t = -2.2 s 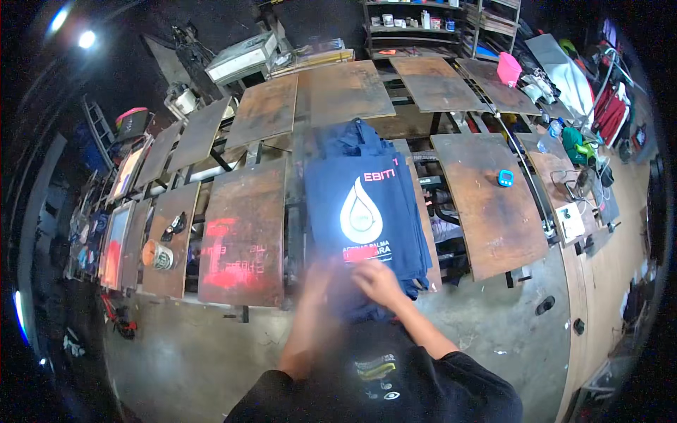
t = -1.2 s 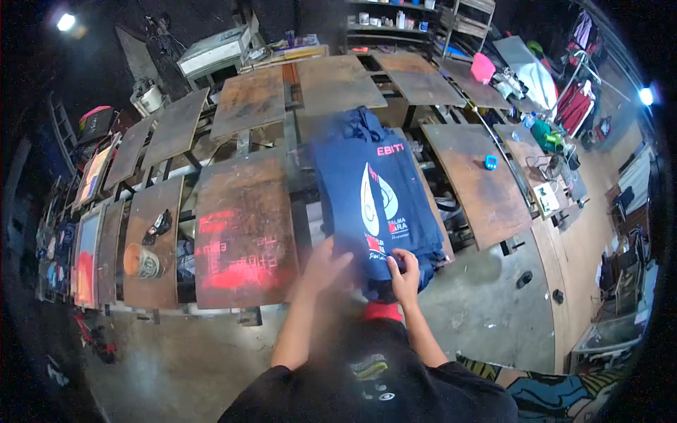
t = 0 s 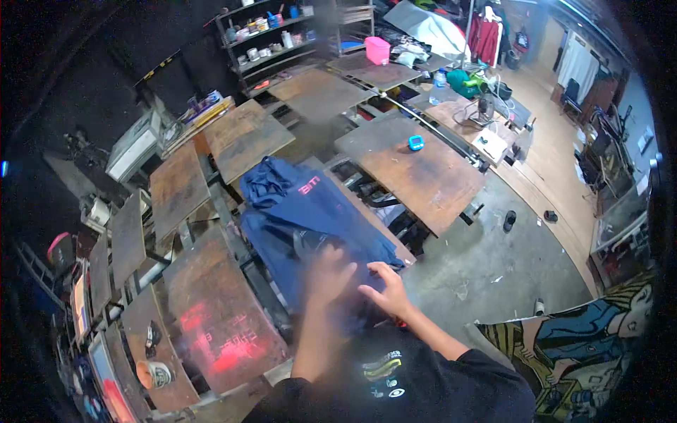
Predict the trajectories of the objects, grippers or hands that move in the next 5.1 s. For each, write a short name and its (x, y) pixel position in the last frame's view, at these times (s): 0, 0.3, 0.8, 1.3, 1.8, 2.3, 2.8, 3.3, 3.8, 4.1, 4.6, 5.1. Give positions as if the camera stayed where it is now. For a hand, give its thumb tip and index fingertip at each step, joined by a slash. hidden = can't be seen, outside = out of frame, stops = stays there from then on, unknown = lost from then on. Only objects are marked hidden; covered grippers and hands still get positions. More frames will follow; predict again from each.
navy printed tote bag: (315, 249) (347, 227) (345, 231) (333, 247) (324, 278) (292, 267) (325, 253) (339, 248) (334, 240) (354, 250) (335, 252) (289, 259)
left hand: (348, 268)/(344, 256) (384, 265)/(385, 250) (359, 255)/(355, 249) (303, 249)/(301, 231) (267, 328)/(270, 302) (251, 310)/(255, 284) (262, 287)/(275, 268) (314, 272)/(308, 266) (310, 281)/(300, 286) (330, 278)/(308, 275) (340, 277)/(342, 275) (327, 281)/(323, 282)
right hand: (361, 288)/(368, 268) (394, 268)/(396, 266) (383, 263)/(385, 257) (383, 265)/(382, 262) (382, 220)/(386, 233) (359, 238)/(364, 245) (374, 239)/(364, 232) (380, 225)/(370, 214) (393, 229)/(386, 222) (399, 246)/(392, 232) (383, 297)/(364, 288) (376, 295)/(360, 284)

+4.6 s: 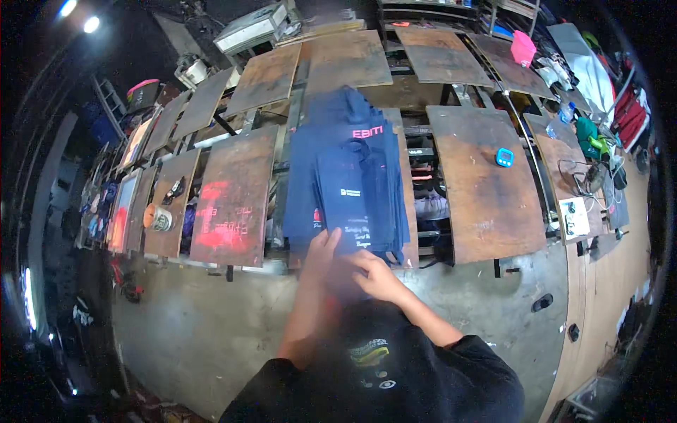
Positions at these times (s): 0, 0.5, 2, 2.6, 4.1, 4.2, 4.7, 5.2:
navy printed tote bag: (344, 206) (288, 186) (238, 179) (246, 193) (284, 227) (291, 233) (297, 227) (292, 205)
left hand: (334, 230)/(341, 231) (307, 225)/(307, 224) (234, 242)/(225, 234) (240, 236)/(236, 240) (311, 252)/(307, 248) (322, 257)/(319, 254) (338, 252)/(335, 250) (332, 244)/(329, 243)
right hand: (351, 276)/(342, 255) (340, 269)/(334, 249) (243, 198)/(244, 203) (249, 236)/(250, 230) (324, 254)/(317, 245) (335, 259)/(330, 251) (349, 255)/(347, 249) (340, 240)/(338, 233)

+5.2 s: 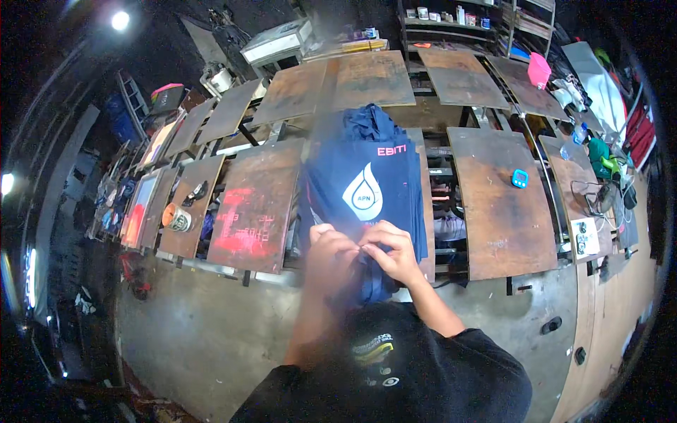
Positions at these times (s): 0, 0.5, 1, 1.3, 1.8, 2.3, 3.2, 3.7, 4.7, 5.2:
navy printed tote bag: (323, 211) (308, 205) (316, 213) (325, 223) (332, 242) (329, 250) (270, 286) (231, 294) (263, 301) (251, 300)
left hand: (358, 251)/(355, 250) (339, 243)/(336, 241) (338, 247)/(330, 233) (360, 260)/(353, 246) (374, 266)/(373, 262) (371, 281)/(372, 270) (235, 297)/(234, 291) (203, 294)/(204, 288) outside (280, 354)/(281, 332)
right hand: (365, 248)/(363, 242) (348, 239)/(345, 233) (348, 241)/(347, 235) (362, 249)/(361, 242) (378, 263)/(377, 240) (366, 270)/(363, 253) (303, 262)/(309, 280) (250, 266)/(255, 270) (301, 304)/(286, 297) (301, 305)/(305, 303)

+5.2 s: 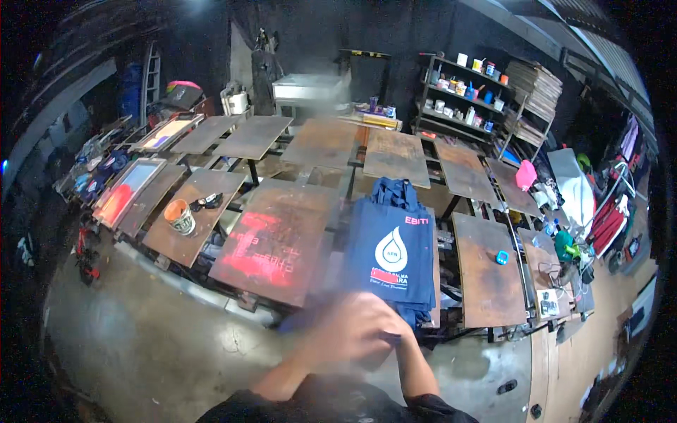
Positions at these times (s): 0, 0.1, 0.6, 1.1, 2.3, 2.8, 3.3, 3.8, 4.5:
navy printed tote bag: (328, 317) (375, 334) (363, 318) (356, 321) (226, 341) (173, 306) (189, 202) (227, 204) (261, 248)
left hand: (383, 359)/(394, 335) (362, 336)/(361, 307) (328, 304)/(326, 301) (340, 316)/(335, 311) (209, 324)/(209, 316) (139, 277)/(137, 269) (160, 183)/(159, 174) (190, 225)/(189, 217) (224, 281)/(227, 276)
right hand: (366, 327)/(366, 326) (380, 329)/(382, 331) (414, 266)/(388, 271) (378, 310)/(374, 302) (273, 299)/(264, 275) (219, 288)/(222, 278) (246, 185)/(250, 178) (274, 252)/(273, 242) (280, 297)/(281, 293)

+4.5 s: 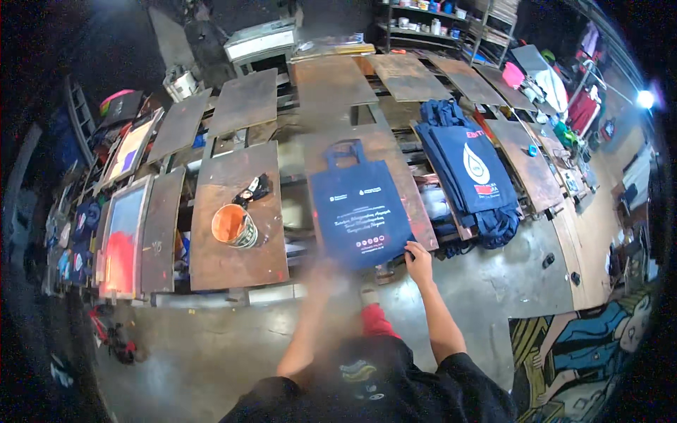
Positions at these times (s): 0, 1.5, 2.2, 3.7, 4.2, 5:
left hand: (332, 272)/(333, 264) (318, 265)/(314, 267) (317, 266)/(316, 268) (322, 251)/(308, 244) (327, 249)/(318, 247) (319, 254)/(313, 256)
right hand: (408, 253)/(407, 248) (395, 248)/(393, 243) (401, 253)/(398, 251) (393, 258)/(396, 254) (388, 252)/(388, 240) (369, 229)/(369, 214)

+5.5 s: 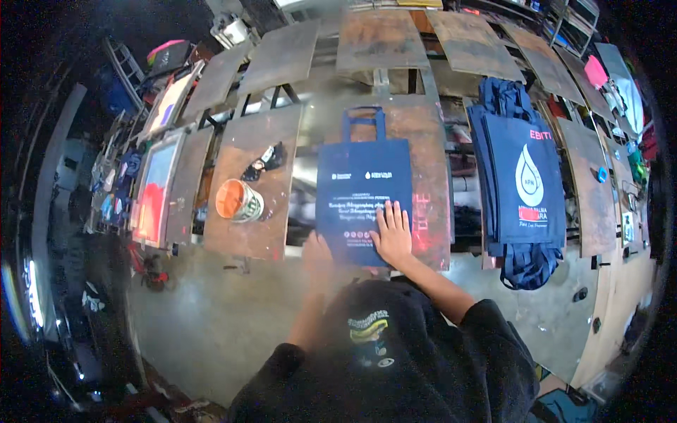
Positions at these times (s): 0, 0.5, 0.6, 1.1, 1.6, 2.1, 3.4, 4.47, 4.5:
left hand: (322, 238)/(315, 231) (314, 233)/(313, 234) (315, 232)/(314, 234) (320, 231)/(320, 234) (324, 250)/(322, 254) (327, 252)/(323, 254) (355, 237)/(344, 217) stops

